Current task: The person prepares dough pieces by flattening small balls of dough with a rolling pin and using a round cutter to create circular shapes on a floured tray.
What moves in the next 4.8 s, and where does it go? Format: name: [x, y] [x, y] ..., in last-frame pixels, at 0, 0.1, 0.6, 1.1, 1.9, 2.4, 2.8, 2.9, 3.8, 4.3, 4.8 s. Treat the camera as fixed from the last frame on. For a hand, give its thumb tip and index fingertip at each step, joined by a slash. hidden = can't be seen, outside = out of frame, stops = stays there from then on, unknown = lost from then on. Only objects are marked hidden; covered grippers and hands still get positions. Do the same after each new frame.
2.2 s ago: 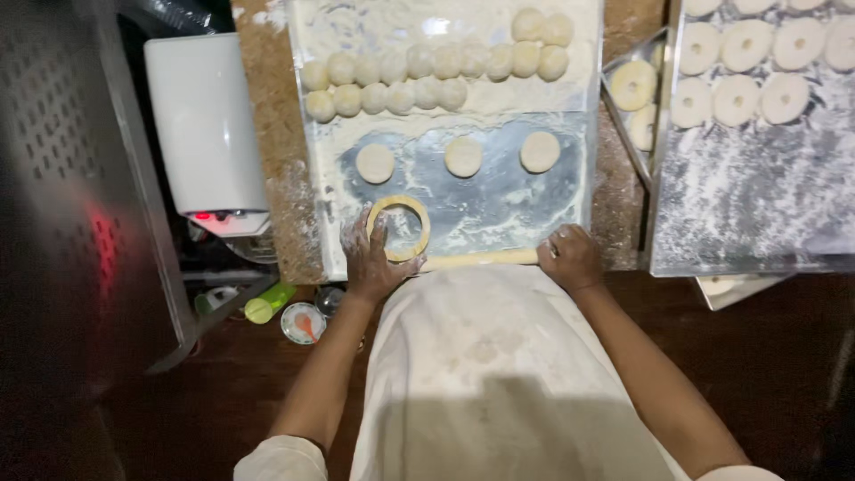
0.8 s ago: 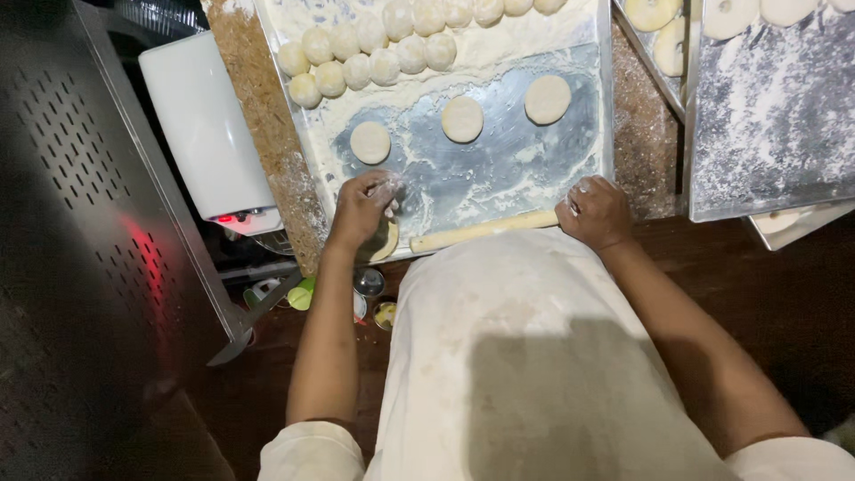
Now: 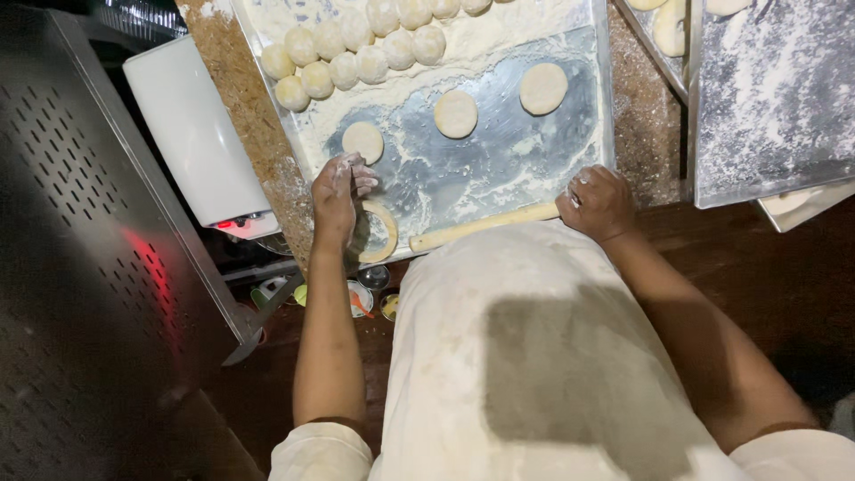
small metal hole cutter: [358, 163] [358, 160] [363, 150] [366, 146] [456, 120] [461, 119] [515, 112] [542, 96] [533, 145] [506, 183] [506, 183]
dough disc: [456, 114] [456, 114] [456, 114] [456, 114] [456, 114] [456, 114] [456, 114] [456, 114] [456, 114] [459, 112] [476, 129]
dough disc: [542, 88] [542, 88] [542, 88] [542, 88] [542, 88] [542, 88] [542, 88] [542, 88] [542, 88] [525, 113] [565, 146]
left hand: [344, 174]/[356, 162] [335, 166]/[348, 156] [347, 159]/[363, 154] [357, 152]/[372, 149] [453, 126]/[469, 122] [461, 120]/[476, 121] [518, 111]/[536, 107] [553, 101]/[565, 100] [538, 149]/[550, 140] [476, 136]/[455, 107] [499, 150]/[492, 150]
right hand: [570, 195]/[583, 210] [568, 196]/[583, 209] [569, 195]/[583, 210] [569, 195]/[583, 210] [572, 194]/[582, 207] [573, 195]/[585, 209] [572, 196]/[584, 204] [574, 195]/[584, 203] [564, 178]/[577, 167] [543, 131]/[546, 93] [621, 155]/[602, 128]

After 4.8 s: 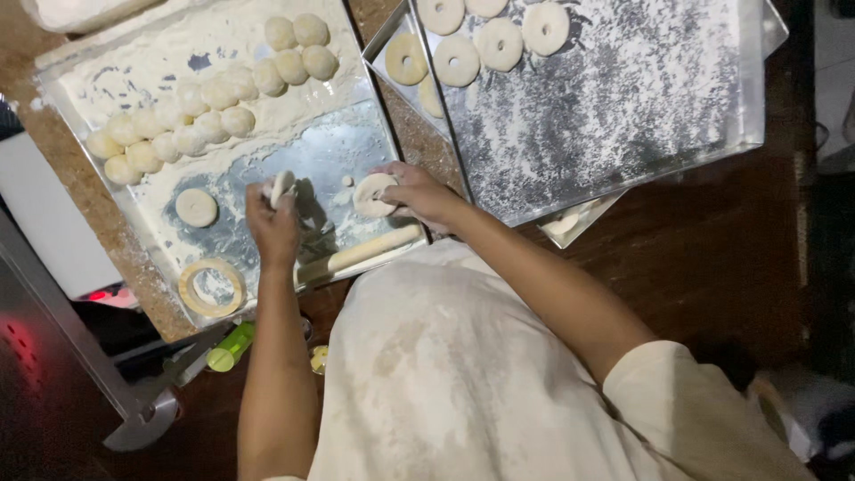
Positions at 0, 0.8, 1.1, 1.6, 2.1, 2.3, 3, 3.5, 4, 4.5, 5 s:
dough disc: [196, 207] [196, 207] [196, 207] [196, 207] [196, 207] [196, 207] [216, 212] [209, 210] [193, 214] [111, 223] [204, 231]
dough disc: [282, 188] [322, 214] [344, 201] [596, 84] [649, 4] [642, 1] stops
dough disc: [375, 195] [585, 30] [590, 15] [589, 25] stops
small dough plug: hidden [293, 185] [293, 185] [293, 185] [293, 185] [293, 185] [293, 185] [263, 194] [234, 203] [203, 212] hidden
left hand: [287, 206]/[276, 206] [317, 227]/[318, 212] [342, 215]/[342, 193] [420, 167]/[425, 136] [384, 193]/[389, 170] [366, 201]/[371, 180] [220, 226]/[204, 218] [200, 223]/[192, 199] [153, 222]/[186, 200] [51, 241]/[89, 214] [164, 243]/[187, 221]
right hand: [384, 202]/[375, 181] [587, 56]/[593, 6] [598, 36]/outside [649, 70]/[621, 59] [640, 23]/outside [635, 26]/outside [357, 218]/[349, 190] [286, 214]/[272, 191] [198, 223]/[195, 220] [199, 229]/[187, 214] [191, 108]/[175, 96]

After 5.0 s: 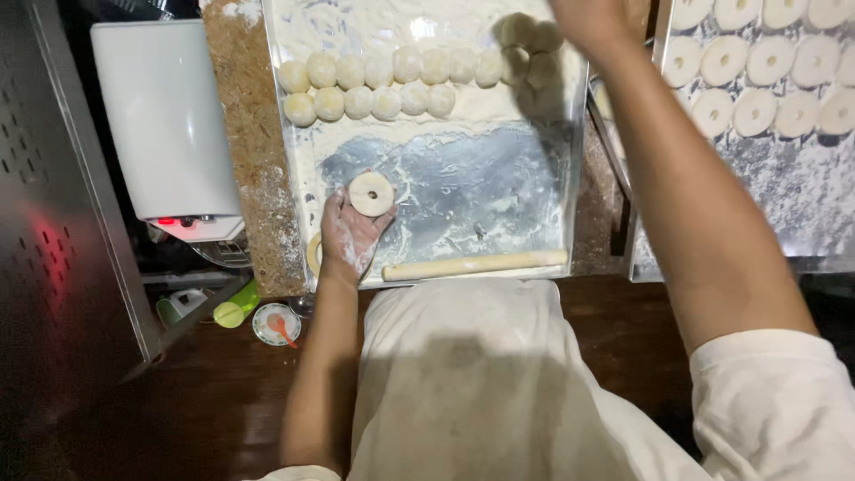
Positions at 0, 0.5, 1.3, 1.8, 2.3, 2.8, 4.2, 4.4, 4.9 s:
dough disc: [371, 194] [469, 184] outside outside outside stops
dough ball: [516, 32] [516, 32] [516, 32] [516, 32] [516, 32] [515, 39] hidden [444, 171] [440, 169]
dough ball: [545, 37] [545, 37] [545, 37] [545, 37] [545, 37] [547, 45] hidden [478, 176] [473, 175]
left hand: [342, 196]/[363, 179] [465, 186]/[475, 170] [663, 187]/[646, 170] [620, 183]/[601, 168] [497, 69]/[490, 52] [523, 54]/[513, 20] [442, 193]/[446, 163] [438, 190]/[437, 147] [314, 89]/[307, 80]
right hand: [471, 78]/[461, 61] outside outside outside [628, 140]/[634, 113] [546, 59]/[554, 31] [460, 192]/[455, 168] [478, 204]/[480, 164] [533, 176]/[544, 146]

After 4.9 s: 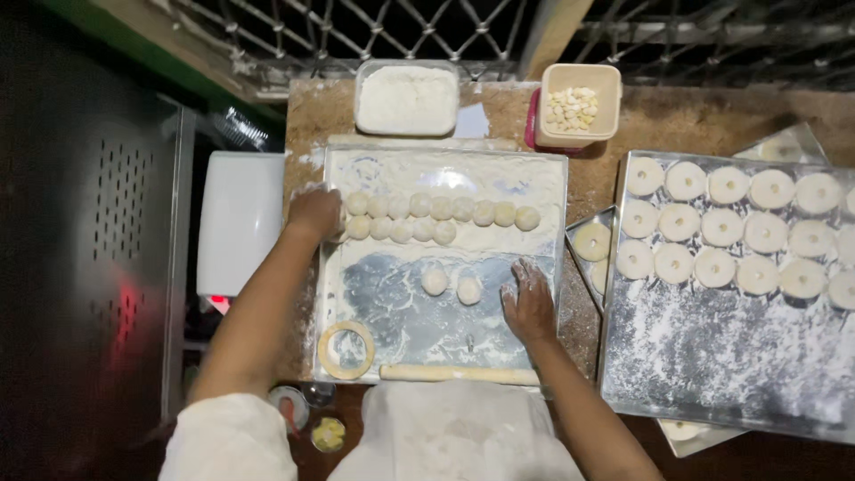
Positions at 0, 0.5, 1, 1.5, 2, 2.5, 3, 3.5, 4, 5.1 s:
dough ball: [434, 281] [434, 281] [434, 281] [434, 281] [434, 281] [417, 271] [399, 260] [404, 288] hidden [392, 286]
dough ball: [469, 289] [469, 289] [469, 289] [469, 289] [469, 289] [469, 289] [469, 289] [426, 279] [423, 297] [438, 297]
dough ball: [335, 203] [470, 179] [493, 173] [524, 176] [540, 182] [550, 176] [482, 287] [487, 290] [478, 290] [477, 300]
left hand: [341, 216]/[338, 208] [481, 195]/[476, 175] [499, 188]/[500, 166] [516, 180]/[526, 165] [538, 205]/[539, 187] [573, 187]/[558, 177] [404, 269]/[404, 257] [399, 326]/[401, 291] [411, 328]/[422, 290] [429, 317]/[441, 291]
right hand: [507, 297]/[516, 274] [514, 288]/[527, 272] [518, 284]/[528, 269] [515, 284]/[526, 271] [519, 283]/[529, 270] [514, 292]/[525, 275] [485, 311]/[475, 288] [436, 301]/[431, 286] [467, 318]/[478, 286] [479, 324]/[477, 296]

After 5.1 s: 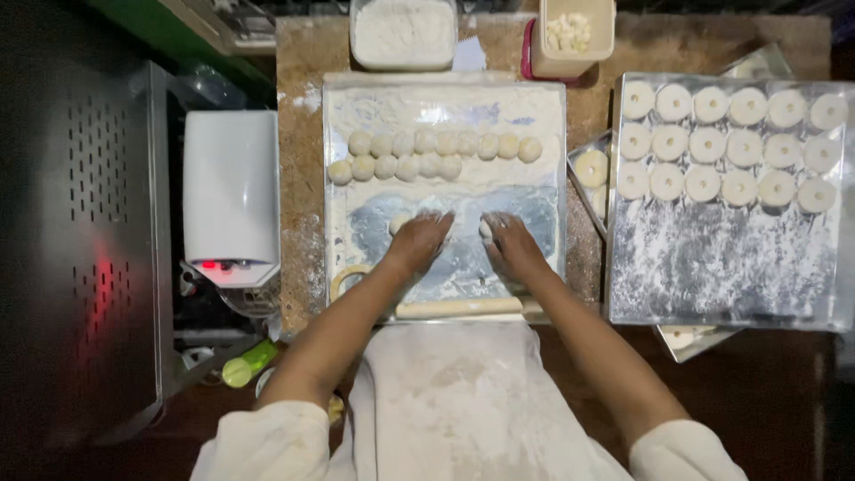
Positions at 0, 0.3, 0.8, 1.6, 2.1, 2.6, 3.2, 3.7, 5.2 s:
small metal hole cutter: [482, 285] [482, 285] [451, 273] [336, 247] stops
wooden rolling pin: [468, 307] [468, 307] [468, 307] [468, 307] [468, 307] [468, 307] [468, 307] [468, 307] [467, 224]
left hand: [442, 248]/[453, 221] [449, 245]/[461, 220] [453, 296]/[452, 279] [447, 251]/[460, 227] [461, 243]/[475, 221] [412, 243]/[425, 218] [407, 243]/[420, 219] [408, 244]/[421, 218] [423, 211]/[412, 201]
right hand: [491, 252]/[487, 225] [491, 245]/[487, 222] [455, 281]/[452, 276] [504, 250]/[490, 229] [504, 245]/[494, 228] [508, 245]/[498, 226] [504, 246]/[495, 221] [506, 247]/[499, 221] [523, 219]/[523, 202]

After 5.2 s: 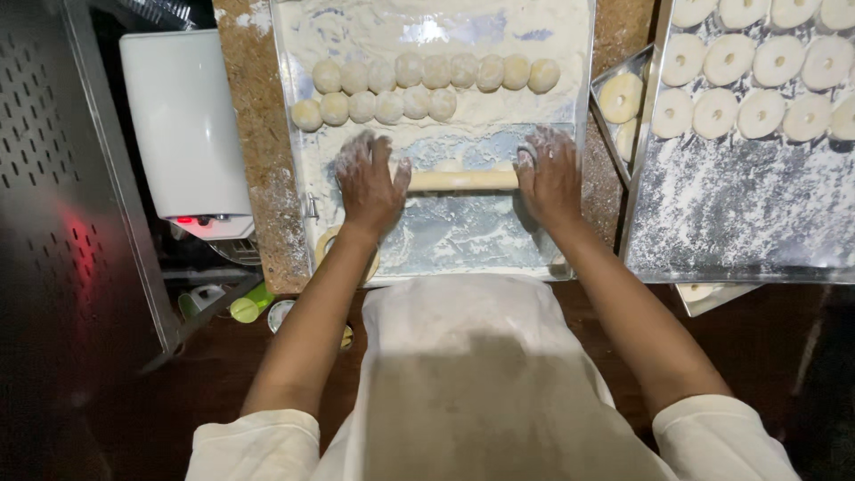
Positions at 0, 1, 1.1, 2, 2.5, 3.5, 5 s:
wooden rolling pin: [461, 180] [465, 173] [466, 150] [471, 169] [462, 260] [462, 260] [464, 200]
left hand: [407, 169]/[393, 154] [443, 187]/[408, 131] [450, 132]/[404, 74] [460, 158]/[420, 94] [407, 189]/[410, 154] [457, 213]/[476, 187] [443, 254]/[413, 199]
right hand: [529, 173]/[531, 150] [495, 190]/[536, 149] [506, 133]/[552, 88] [499, 167]/[545, 121] [457, 193]/[455, 168] [528, 195]/[530, 178] [492, 252]/[525, 199]

